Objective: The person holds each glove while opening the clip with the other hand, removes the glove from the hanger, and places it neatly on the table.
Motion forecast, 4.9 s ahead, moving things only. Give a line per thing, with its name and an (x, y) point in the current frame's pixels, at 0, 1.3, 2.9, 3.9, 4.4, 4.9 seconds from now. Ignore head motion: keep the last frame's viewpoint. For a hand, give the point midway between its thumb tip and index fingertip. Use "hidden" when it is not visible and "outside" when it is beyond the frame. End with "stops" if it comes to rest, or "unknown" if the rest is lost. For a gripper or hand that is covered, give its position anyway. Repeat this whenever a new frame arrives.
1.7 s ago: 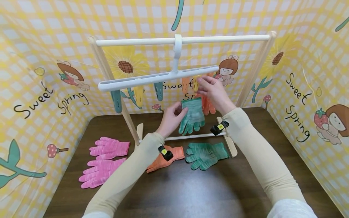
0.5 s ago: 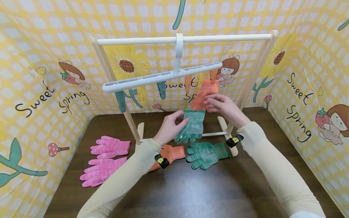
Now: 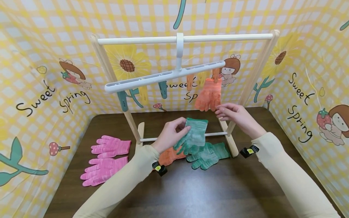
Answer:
green knit glove: (193, 136) (214, 177) (221, 179) stops
left hand: (183, 127) (213, 165) (217, 163) (214, 159) (205, 143) (200, 128)
right hand: (212, 108) (223, 122) (224, 124) (225, 123) (224, 115) (227, 102)

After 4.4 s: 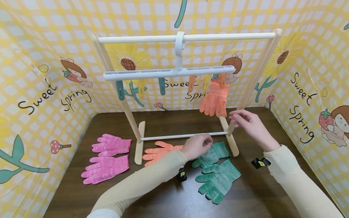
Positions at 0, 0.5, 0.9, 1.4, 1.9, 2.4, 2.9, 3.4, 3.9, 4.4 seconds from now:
orange knit glove: (215, 100) (215, 100) (215, 100) (215, 100) (217, 101) (217, 102) (217, 105) (217, 106) (217, 110) (213, 114)
left hand: (206, 143) (201, 127) (200, 115) (202, 99) (205, 92) (207, 92) (207, 94) (208, 94) (207, 98) (205, 103)
right hand: (225, 114) (228, 102) (227, 95) (224, 85) (218, 79) stops

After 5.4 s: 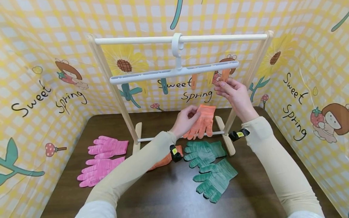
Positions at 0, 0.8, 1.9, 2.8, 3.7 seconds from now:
orange knit glove: (202, 122) (196, 129) (181, 152) (172, 176) hidden
left hand: (194, 112) (188, 118) (178, 140) (173, 162) unknown
right hand: (214, 83) (212, 99) (215, 115) (211, 128) unknown

